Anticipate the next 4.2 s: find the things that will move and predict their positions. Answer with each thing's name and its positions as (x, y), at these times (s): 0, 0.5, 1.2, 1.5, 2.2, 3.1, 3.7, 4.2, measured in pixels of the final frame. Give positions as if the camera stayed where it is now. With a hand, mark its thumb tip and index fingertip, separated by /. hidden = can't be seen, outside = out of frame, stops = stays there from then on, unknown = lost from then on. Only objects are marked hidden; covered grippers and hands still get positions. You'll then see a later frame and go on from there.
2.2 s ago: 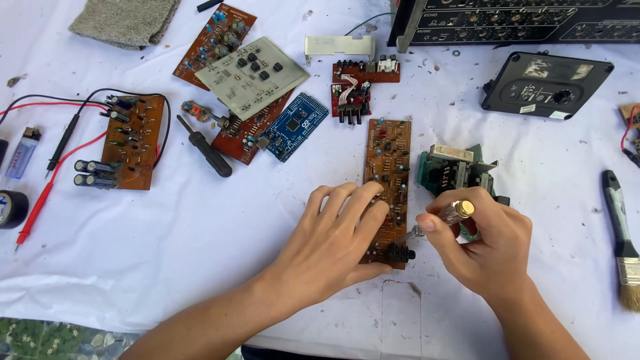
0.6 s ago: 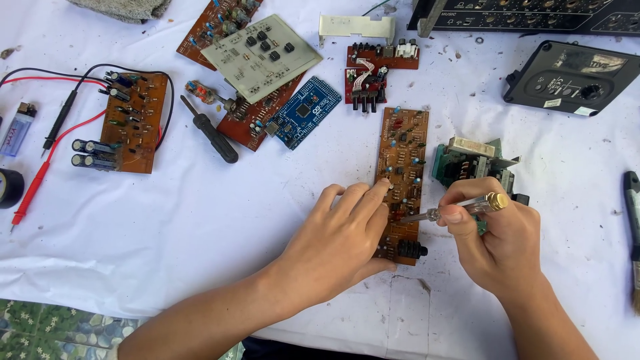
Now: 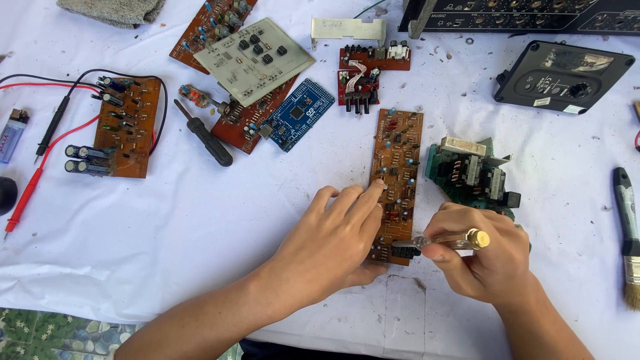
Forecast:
clear tester screwdriver with gold cap: (440, 241) (430, 243) (437, 242) (438, 242) (442, 245) (434, 261) (424, 272) (423, 275)
left hand: (388, 269)/(374, 204) (389, 269)/(373, 207) (388, 265)/(376, 204) (388, 266)/(375, 205) (389, 272)/(374, 204) (383, 262)/(375, 205) (380, 258)/(377, 210) (385, 265)/(379, 206)
right hand: (429, 248)/(434, 236) (418, 253)/(425, 238) (426, 250)/(431, 236) (426, 250)/(431, 237) (425, 256)/(437, 239) (416, 268)/(429, 258) (411, 281)/(416, 264) (412, 286)/(414, 267)

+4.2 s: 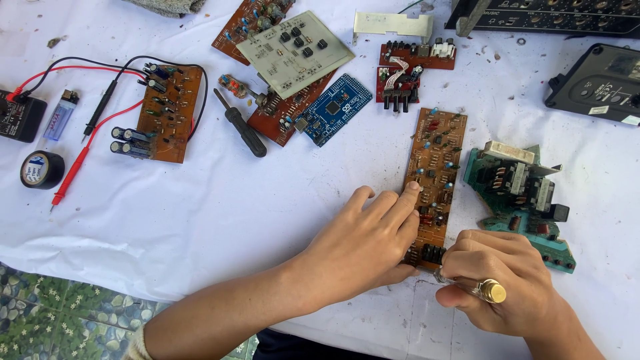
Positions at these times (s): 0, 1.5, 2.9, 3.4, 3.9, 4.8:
clear tester screwdriver with gold cap: (460, 283) (518, 278) (554, 250) (553, 246) (548, 251) (547, 253)
left hand: (414, 269)/(412, 208) (416, 269)/(410, 213) (413, 247)/(402, 221) (412, 261)/(403, 222) (410, 263)/(403, 222) (405, 266)/(402, 224)
right hand: (448, 294)/(450, 274) (516, 290)/(514, 272) (577, 260)/(572, 239) (572, 254)/(568, 235) (565, 259)/(566, 241) (564, 267)/(550, 245)

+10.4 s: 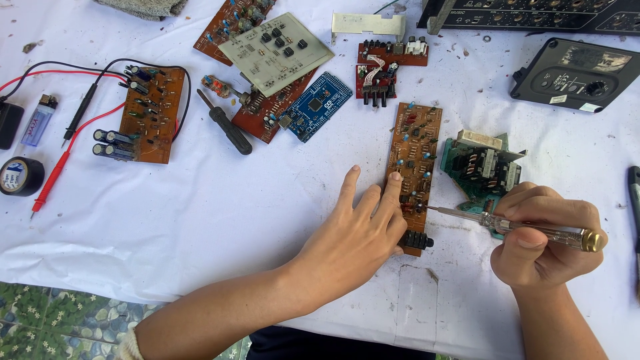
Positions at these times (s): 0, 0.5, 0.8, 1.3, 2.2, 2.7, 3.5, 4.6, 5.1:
clear tester screwdriver with gold cap: (515, 226) (513, 227) (513, 227) (514, 227) (514, 227) (516, 230) (516, 229) (471, 206) (472, 210)
left hand: (400, 250)/(387, 216) (400, 249)/(391, 209) (395, 252)/(392, 207) (400, 255)/(394, 207) (387, 217)/(388, 216) (399, 262)/(395, 207) (403, 238)/(391, 211) (396, 232)/(393, 246) (398, 230)/(387, 247)
right hand: (529, 232)/(528, 216) (526, 234)/(520, 220) (525, 236)/(523, 217) (526, 235)/(521, 217) (529, 237)/(521, 224) (531, 240)/(526, 219) (530, 239)/(527, 219) (456, 203)/(464, 203) (452, 204)/(466, 209)

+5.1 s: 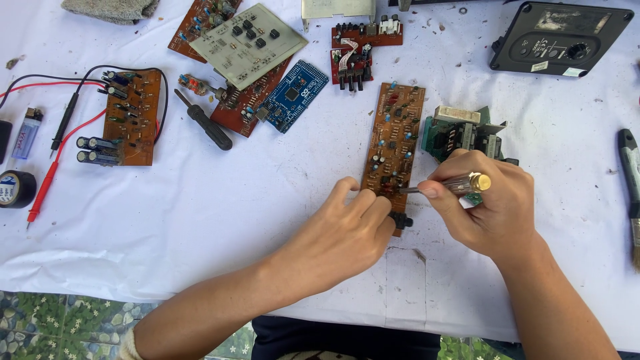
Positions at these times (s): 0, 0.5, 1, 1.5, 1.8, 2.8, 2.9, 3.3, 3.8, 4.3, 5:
clear tester screwdriver with gold cap: (447, 187) (428, 204) (384, 216) (381, 213) (383, 215) (382, 217) stops
long orange-brown circuit board: (392, 158) (387, 154) (362, 173) (366, 171) (364, 170) (366, 171) (365, 171) stops
left hand: (378, 214)/(368, 231) (331, 206)/(333, 219) (306, 228)/(300, 233) (289, 227)/(295, 227) (308, 232)/(304, 231) (305, 226)/(303, 229) (303, 232)/(303, 235) (303, 225)/(303, 231) (303, 223)/(299, 230) (302, 229)/(300, 237) (296, 225)/(293, 225)
right hand: (426, 182)/(441, 186) (406, 208)/(419, 203) (367, 214)/(362, 213) (365, 212)/(360, 211) (364, 215)/(359, 213) (365, 218)/(360, 214) (366, 217)/(362, 213) (364, 218)/(359, 216) (365, 227)/(363, 212) stops

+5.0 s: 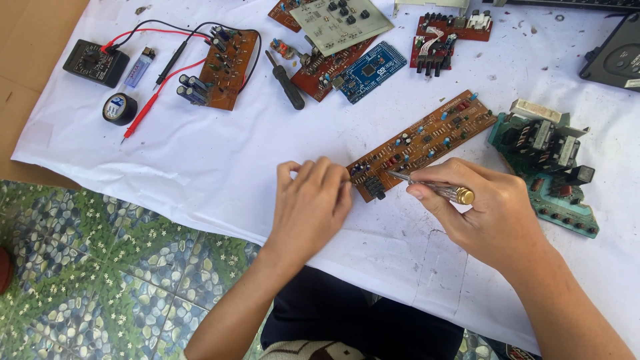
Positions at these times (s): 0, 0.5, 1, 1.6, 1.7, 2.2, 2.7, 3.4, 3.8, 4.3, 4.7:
left hand: (347, 183)/(343, 184) (355, 185)/(346, 191) (350, 184)/(347, 188) (352, 188)/(349, 190) (352, 191)/(348, 189) (353, 190)/(347, 193) (353, 191)/(345, 196) (342, 183)/(349, 199) (342, 189)/(348, 199) (356, 185)/(350, 190) (348, 181)/(353, 194)

